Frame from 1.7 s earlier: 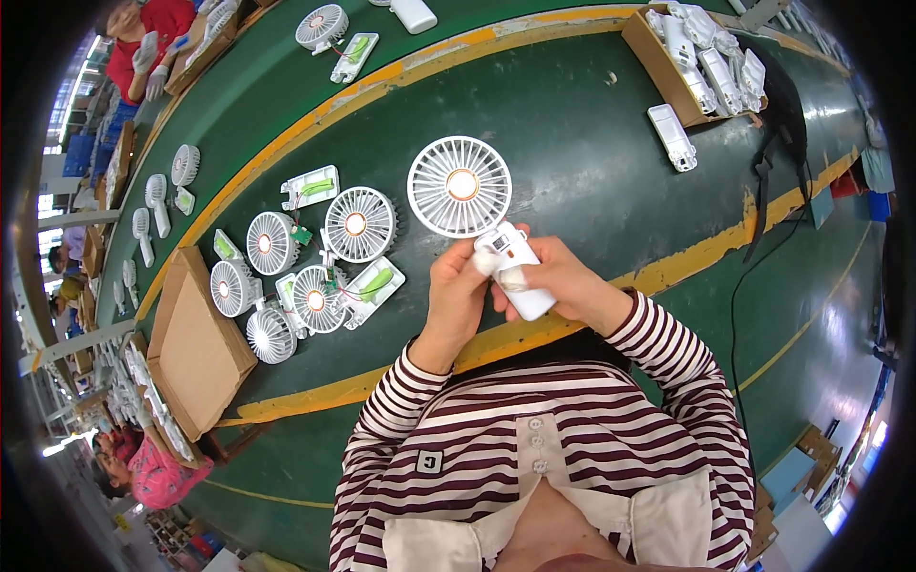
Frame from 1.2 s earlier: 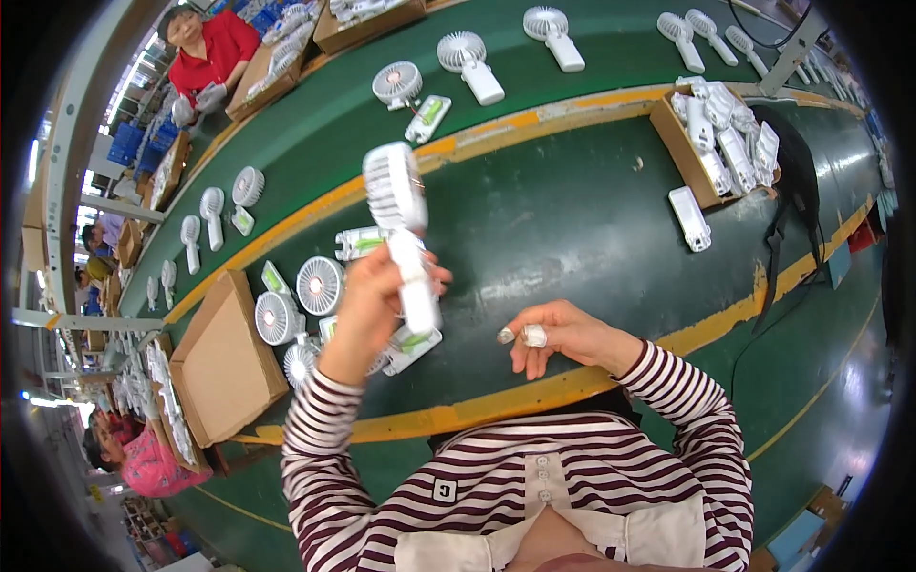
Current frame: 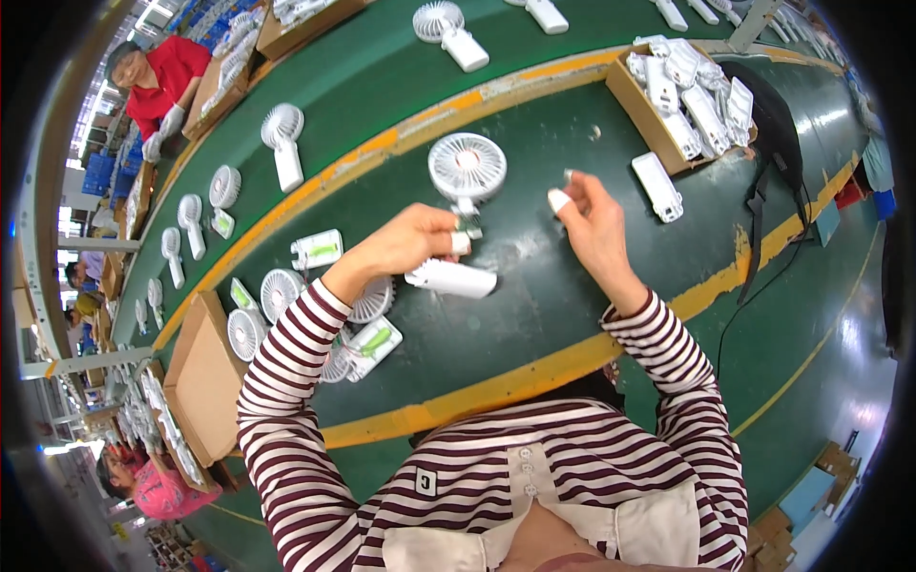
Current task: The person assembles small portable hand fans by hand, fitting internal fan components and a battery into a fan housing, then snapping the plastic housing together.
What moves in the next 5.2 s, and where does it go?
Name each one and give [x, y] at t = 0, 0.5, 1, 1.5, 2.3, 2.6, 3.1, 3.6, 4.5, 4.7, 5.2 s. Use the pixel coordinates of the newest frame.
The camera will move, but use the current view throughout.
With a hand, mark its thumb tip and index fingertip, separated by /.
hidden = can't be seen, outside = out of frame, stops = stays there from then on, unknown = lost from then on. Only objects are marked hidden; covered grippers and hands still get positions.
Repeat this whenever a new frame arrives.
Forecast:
round white fan head: [467, 166] [525, 268] [517, 280] [566, 232] [499, 251] [483, 253] [472, 256] [466, 242] [457, 252] stops
white handle shell with green battery: [452, 279] [424, 275] [427, 266] [442, 295] [471, 347] [462, 354] [441, 363] [458, 350] stops
left hand: [468, 242]/[458, 255] [410, 241]/[415, 209] [412, 251]/[409, 209] [487, 264]/[469, 241] [493, 319]/[501, 295] [489, 305]/[494, 299] [468, 297]/[483, 309] [462, 294]/[484, 290] [446, 293]/[476, 283] [450, 293]/[484, 282] [454, 291]/[487, 284]
right hand: [553, 196]/[568, 176] [571, 246]/[600, 208] [522, 299]/[542, 233] [590, 222]/[605, 168] [507, 209]/[501, 204] [502, 221]/[500, 201] [514, 332]/[507, 321] [505, 337]/[499, 328] [503, 302]/[488, 296] stops

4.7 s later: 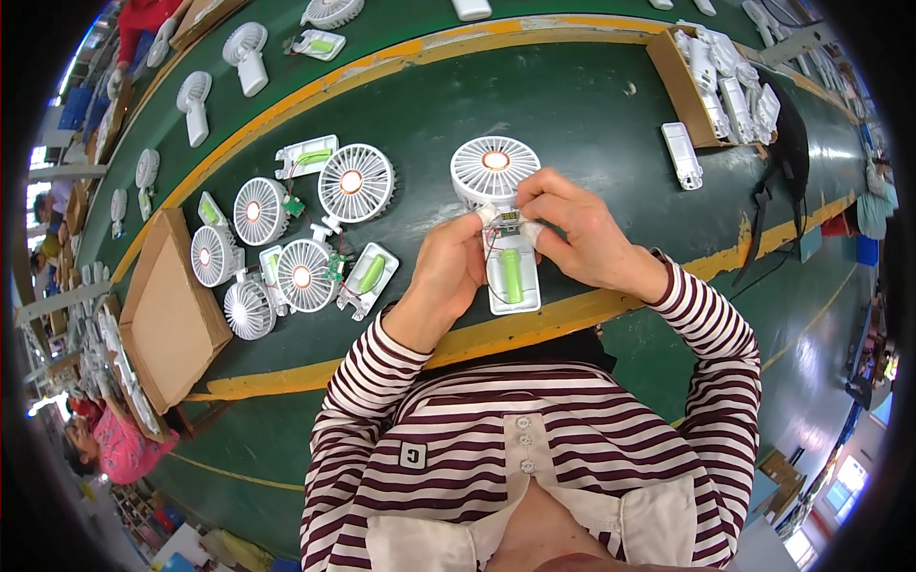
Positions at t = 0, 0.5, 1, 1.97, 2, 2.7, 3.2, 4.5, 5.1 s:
round white fan head: [495, 170] [495, 170] [496, 172] [496, 179] [496, 179] [434, 166] [466, 174] [472, 159] [439, 161]
white handle shell with green battery: [511, 270] [513, 267] [515, 271] [521, 278] [521, 278] [495, 218] [517, 247] [503, 213] [479, 248]
white handle shell with green battery: [308, 156] [308, 156] [308, 156] [308, 156] [308, 156] [308, 156] [308, 156] [293, 226] [300, 239]
left hand: [477, 212]/[512, 208] [483, 211]/[516, 210] [483, 215]/[509, 217] [507, 242]/[520, 241] [507, 240]/[520, 240] [486, 200]/[493, 187] [500, 224]/[496, 202] [479, 210]/[491, 207] [459, 218]/[473, 210]
right hand: [541, 224]/[529, 217] [541, 226]/[529, 216] [547, 239]/[529, 230] [537, 248]/[537, 241] [536, 247]/[538, 240] [501, 230]/[511, 214] [511, 219]/[500, 194] [324, 245]/[310, 228] [684, 171]/[695, 158]

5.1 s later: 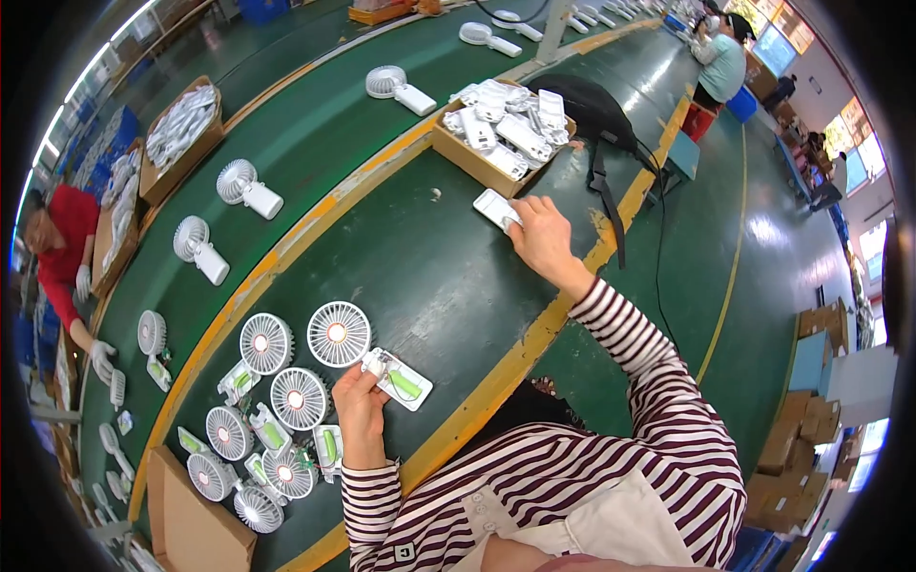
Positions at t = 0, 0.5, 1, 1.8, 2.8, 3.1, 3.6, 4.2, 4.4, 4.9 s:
round white fan head: [338, 333] [339, 338] [352, 357] [356, 361] [354, 361] [344, 362] [321, 367] [331, 361] [325, 360] [196, 344]
white handle shell with green battery: [401, 380] [404, 387] [425, 404] [423, 388] [426, 406] hidden hidden hidden hidden hidden
white handle front cover: [498, 210] [454, 246] [457, 328] [419, 425] [423, 396] [418, 401] [400, 394] [412, 389] [407, 388] [254, 409]
left hand: [374, 366]/[381, 356] [378, 373]/[384, 361] [398, 387]/[408, 380] [371, 381]/[409, 374] [393, 375]/[415, 371] [398, 377]/[408, 370] [382, 393]/[383, 364] [400, 386]/[390, 357] [396, 381]/[392, 360] [240, 379]/[251, 367]
right hand: [512, 223]/[514, 206] [444, 253]/[446, 211] [477, 334]/[477, 285] [453, 441]/[424, 403] [442, 415]/[420, 377] [431, 416]/[415, 380] [400, 419]/[396, 396] [412, 405]/[404, 392] [408, 400]/[399, 391] [399, 413]/[386, 403]

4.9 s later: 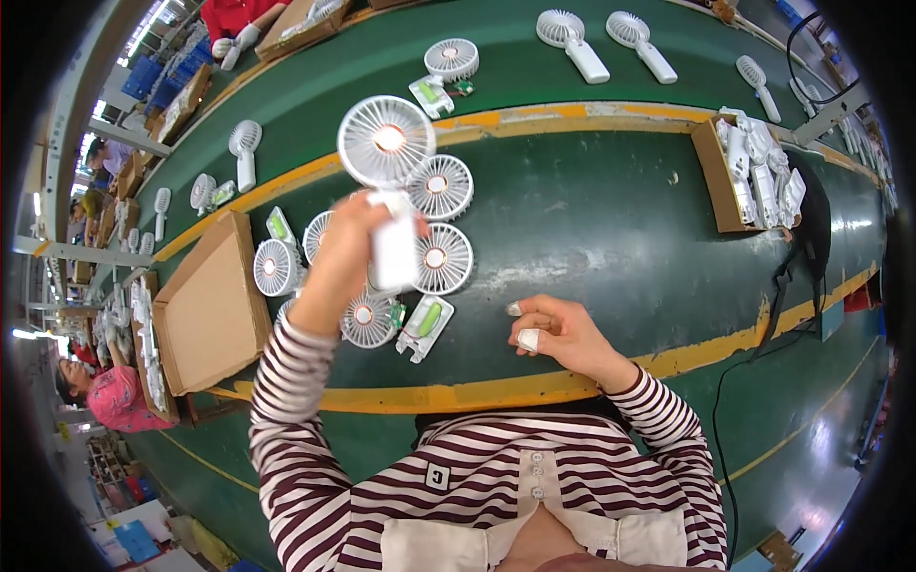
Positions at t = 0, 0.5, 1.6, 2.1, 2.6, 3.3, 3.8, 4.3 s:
round white fan head: [386, 142] [554, 29] stops
white handle front cover: [394, 243] [410, 91] stops
round white fan head: [451, 59] [451, 59] [429, 146] [351, 172] stops
white handle shell with green battery: [431, 97] [431, 97] [327, 219] [314, 275] [302, 283] stops
small cardboard box: [741, 174] [741, 174] [721, 170] [714, 163] [660, 188] [669, 202] [724, 222] [795, 218]
pile of white plastic handle covers: [759, 172] [759, 172] [733, 163] [726, 158] [663, 179] [672, 194] [724, 218] [784, 200]
left hand: [392, 202]/[409, 197] [396, 85]/[376, 71] [327, 196]/[328, 186] [296, 261]/[296, 251] [568, 251]/[556, 217] [582, 219]/[589, 207] [619, 187]/[617, 173] [775, 198]/[753, 136]
right hand: [521, 338]/[511, 318] [538, 314]/[540, 294] [786, 211]/[790, 208] [763, 222]/[758, 218] [662, 282]/[683, 260] [736, 221]/[714, 214] [759, 243]/[746, 227] [800, 225]/[812, 202]

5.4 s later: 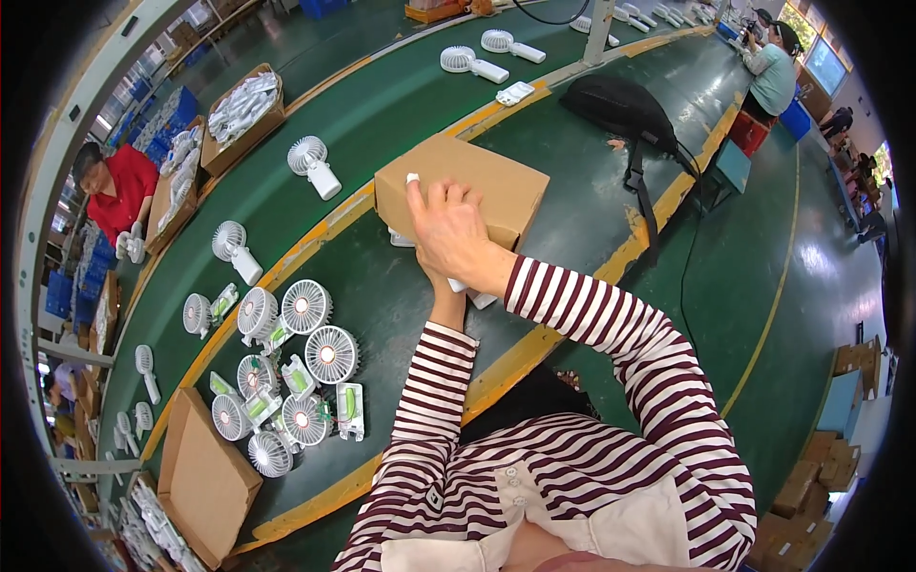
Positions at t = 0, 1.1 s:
small cardboard box: [465, 196] [473, 140]
pile of white plastic handle covers: [465, 286] [443, 246]
left hand: [446, 226]/[447, 214] [412, 275]/[382, 256]
right hand: [428, 232]/[418, 181] [478, 176]/[496, 112]

